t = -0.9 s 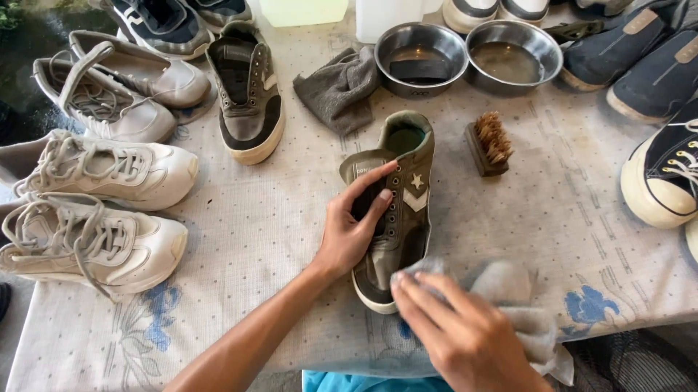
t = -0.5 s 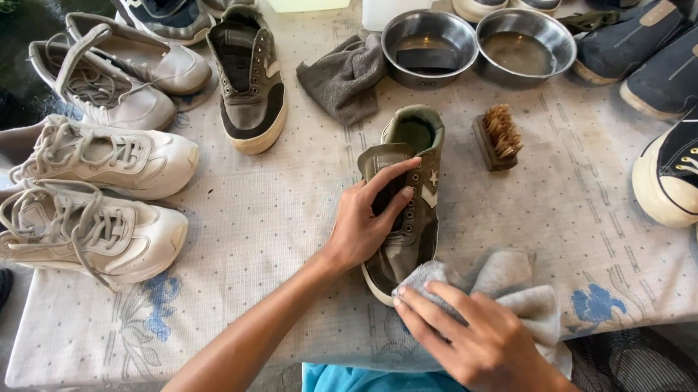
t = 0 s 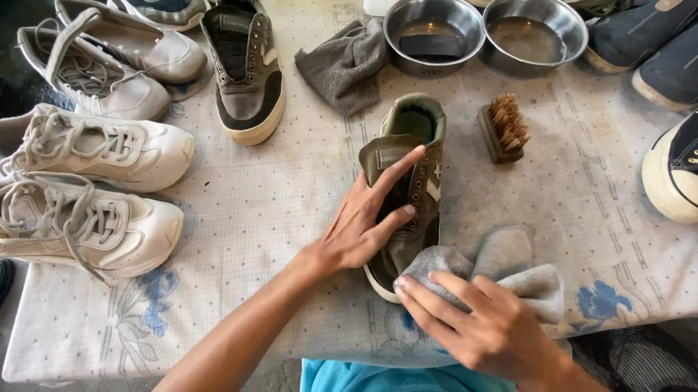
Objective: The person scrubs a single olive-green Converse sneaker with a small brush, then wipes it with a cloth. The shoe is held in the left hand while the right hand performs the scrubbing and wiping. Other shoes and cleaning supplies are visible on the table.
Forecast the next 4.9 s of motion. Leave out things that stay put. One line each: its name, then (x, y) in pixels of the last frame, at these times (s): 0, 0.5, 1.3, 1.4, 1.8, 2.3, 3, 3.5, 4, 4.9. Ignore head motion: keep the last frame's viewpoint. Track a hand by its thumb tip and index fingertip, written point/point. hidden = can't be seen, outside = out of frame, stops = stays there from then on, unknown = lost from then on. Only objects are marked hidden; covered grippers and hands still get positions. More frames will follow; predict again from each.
light grey cloth: (494, 275) (504, 271) (519, 268) (521, 268) (509, 290) (501, 280) (499, 278) (504, 273) stops
left hand: (410, 208)/(420, 150) (423, 228)/(434, 169) (424, 233)/(436, 182) (424, 231)/(437, 182) (422, 223)/(439, 184) (429, 233)/(440, 181) stops
right hand: (415, 301)/(404, 289) (440, 289)/(416, 279) (463, 273)/(441, 263) (467, 275)/(446, 265) (430, 317)/(415, 297) (434, 307)/(417, 291) (426, 294)/(417, 286) (434, 289)/(428, 288) (448, 281)/(430, 274) (424, 297)/(421, 284)

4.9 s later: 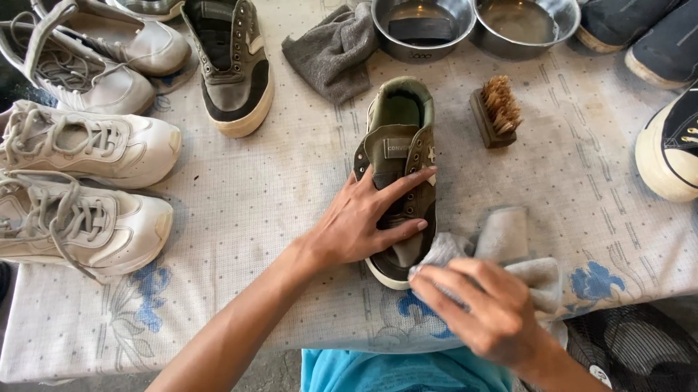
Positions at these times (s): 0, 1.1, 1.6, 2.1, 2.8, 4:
olive-green Converse sneaker: (399, 182) (399, 182) (398, 183) (394, 188) (399, 188) (399, 198)
light grey cloth: (496, 259) (506, 246) (510, 234) (499, 237) (501, 200) (457, 182)
left hand: (423, 223)/(433, 168) (422, 221)/(433, 168) (421, 225)/(428, 148) (405, 190)/(398, 124) (415, 194)/(408, 175) (381, 175)/(415, 167)
right hand: (419, 285)/(415, 272) (448, 259)/(440, 246) (452, 227)/(441, 225) (495, 231)/(499, 223) (455, 216)/(461, 186) (453, 190)/(441, 165)

